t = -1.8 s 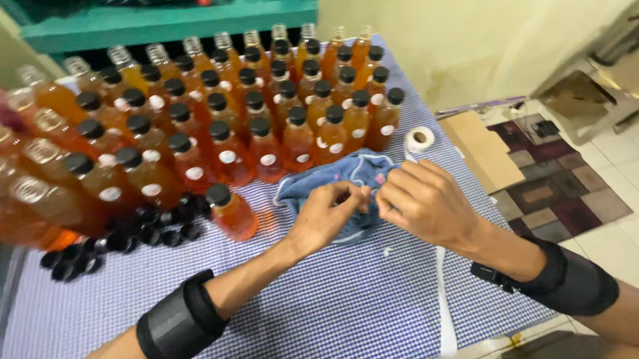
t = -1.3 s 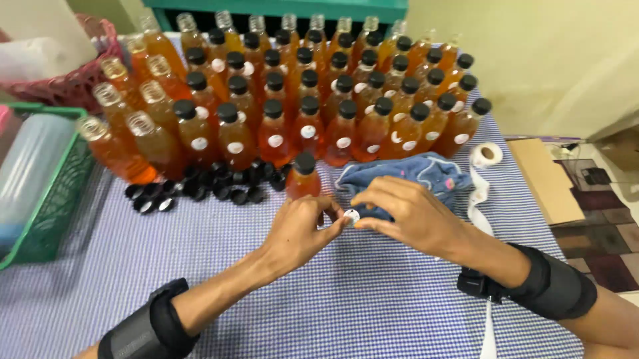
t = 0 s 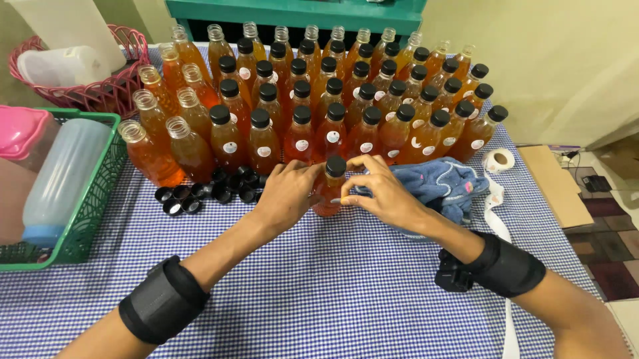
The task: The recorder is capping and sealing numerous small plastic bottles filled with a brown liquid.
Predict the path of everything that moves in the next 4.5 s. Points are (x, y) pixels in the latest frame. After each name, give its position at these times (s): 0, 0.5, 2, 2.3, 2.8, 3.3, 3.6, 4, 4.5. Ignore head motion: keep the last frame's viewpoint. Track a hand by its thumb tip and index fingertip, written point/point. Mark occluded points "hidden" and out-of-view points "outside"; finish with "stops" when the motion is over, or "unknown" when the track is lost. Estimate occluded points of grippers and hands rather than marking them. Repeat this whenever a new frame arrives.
blue cloth with pink bows: (439, 191) (439, 191) (437, 192) (425, 198) (415, 196) (407, 200) (407, 203) (413, 196) (410, 196)
left hand: (318, 201)/(321, 164) (326, 201)/(319, 166) (344, 173)/(335, 158) (343, 176)/(344, 160) (337, 166)/(338, 162) (339, 160)/(340, 157) (337, 169)/(339, 159) (338, 171)/(340, 156) (338, 173)/(341, 153)
right hand: (343, 206)/(345, 199) (341, 202)/(344, 195) (372, 186)/(373, 186) (373, 178)/(372, 169) (359, 180)/(360, 166) (363, 193)/(361, 187) (365, 200)/(364, 196) (356, 189)/(357, 178) (357, 203)/(353, 199)

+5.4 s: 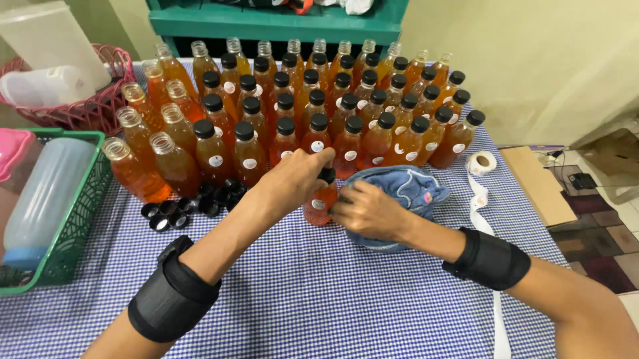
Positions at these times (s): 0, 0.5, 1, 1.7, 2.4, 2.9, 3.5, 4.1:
left hand: (325, 184)/(326, 160) (324, 184)/(332, 163) (326, 186)/(320, 173) (310, 177)/(318, 170) (308, 176)/(318, 167) (310, 173)/(328, 164) (310, 175)/(319, 171) (332, 185)/(332, 167)
right hand: (342, 216)/(341, 212) (349, 193)/(355, 189) (348, 201)/(350, 192) (344, 202)/(343, 194) (339, 198)/(342, 182) (344, 183)/(346, 172) (341, 195)/(342, 188) (348, 192)/(354, 185)

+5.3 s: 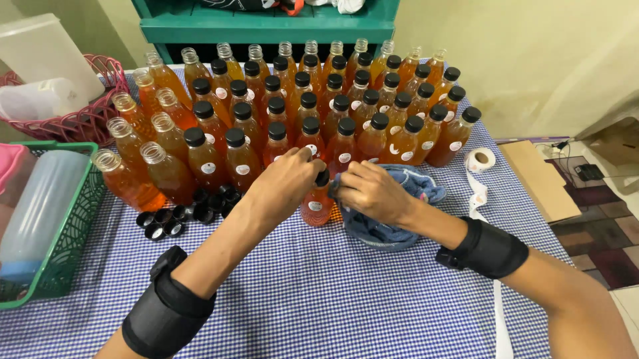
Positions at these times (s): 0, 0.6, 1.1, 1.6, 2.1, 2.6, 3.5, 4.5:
small round white sticker: (316, 206) (316, 207) (317, 206) (312, 207) (309, 205) (297, 207) (106, 41) hidden
black-capped bottle of orange liquid: (318, 201) (319, 201) (320, 202) (313, 199) (310, 198) (298, 199) (103, 30) (166, 71)
left hand: (304, 182)/(313, 175) (304, 183)/(315, 174) (307, 181)/(317, 170) (311, 185)/(308, 163) (304, 187)/(297, 173) (294, 183)/(290, 162) outside (120, 54)/(110, 34)
right hand: (341, 200)/(338, 194) (406, 188)/(401, 179) (406, 190)/(410, 176) (345, 192)/(344, 168) (316, 190)/(315, 164) (305, 194)/(309, 161) (122, 7)/outside (171, 64)/(164, 32)

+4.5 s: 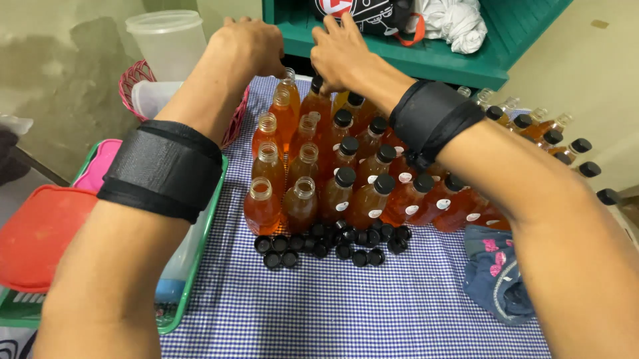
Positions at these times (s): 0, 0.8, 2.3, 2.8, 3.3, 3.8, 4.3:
black-capped bottle of orange liquid: (316, 102) (316, 116) stops
plastic bottle of brown liquid: hidden hidden (325, 82) (367, 42) (437, 111) (480, 285) (466, 292)
left hand: (283, 81)/(275, 58) (284, 73)/(264, 45) (311, 63)/(294, 41) (380, 40)/outside (460, 103)/(439, 63) (497, 298)/(483, 249) (469, 304)/(464, 270)
right hand: (323, 96)/(326, 65) (331, 108)/(325, 87) (338, 66)/(334, 44) unknown

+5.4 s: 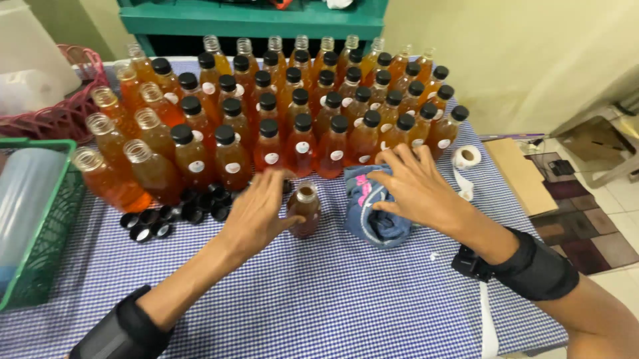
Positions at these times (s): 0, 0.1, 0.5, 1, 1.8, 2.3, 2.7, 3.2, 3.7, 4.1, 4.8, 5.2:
blue cloth with pink bows: (379, 207) (381, 207) (387, 208) (389, 204) (422, 195) (435, 185) stops
black plastic bottle cap: hidden hidden hidden hidden hidden hidden hidden hidden hidden hidden (208, 170) (315, 169)
left hand: (299, 220)/(288, 176) (313, 218)/(304, 174) (354, 219)/(361, 198) (386, 200)/(382, 186) (403, 218)/(401, 202) (287, 258)/(278, 235) (180, 257)/(163, 232) (160, 233)/(147, 212) (160, 228)/(153, 219) (154, 228)/(151, 223) (204, 222)/(190, 207) (274, 205)/(261, 178)
right hand: (378, 211)/(372, 176) (390, 209)/(385, 176) (419, 213)/(403, 170) (431, 198)/(427, 184) (462, 183)/(447, 164) (351, 218)/(339, 188) (262, 263)/(242, 247) (211, 243)/(201, 222) (183, 227)/(175, 205) (175, 223)/(168, 202) (214, 185)/(196, 155) (316, 180)/(304, 159)

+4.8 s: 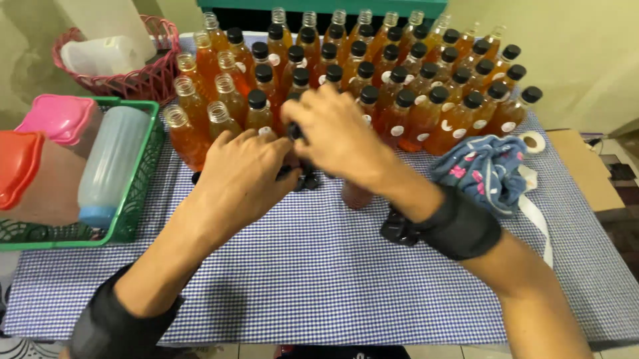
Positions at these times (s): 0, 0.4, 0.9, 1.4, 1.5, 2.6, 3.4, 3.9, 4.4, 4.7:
black plastic bottle cap: (295, 131) (392, 138) (385, 150) (379, 156) stops
left hand: (293, 176)/(281, 162) (347, 171)/(335, 145) (360, 175)/(343, 154) (359, 189)/(349, 168) (357, 189)/(348, 168) (358, 188)/(355, 172) (358, 187)/(356, 173) (356, 189)/(352, 171) stops
right hand: (297, 146)/(286, 116) (392, 149)/(382, 129) (388, 161)/(381, 142) (382, 169)/(374, 145) (381, 168)/(373, 146) (387, 167)/(370, 142) (377, 169)/(389, 144) (382, 172)/(373, 146) (372, 168)/(389, 150) (371, 168)/(397, 148)

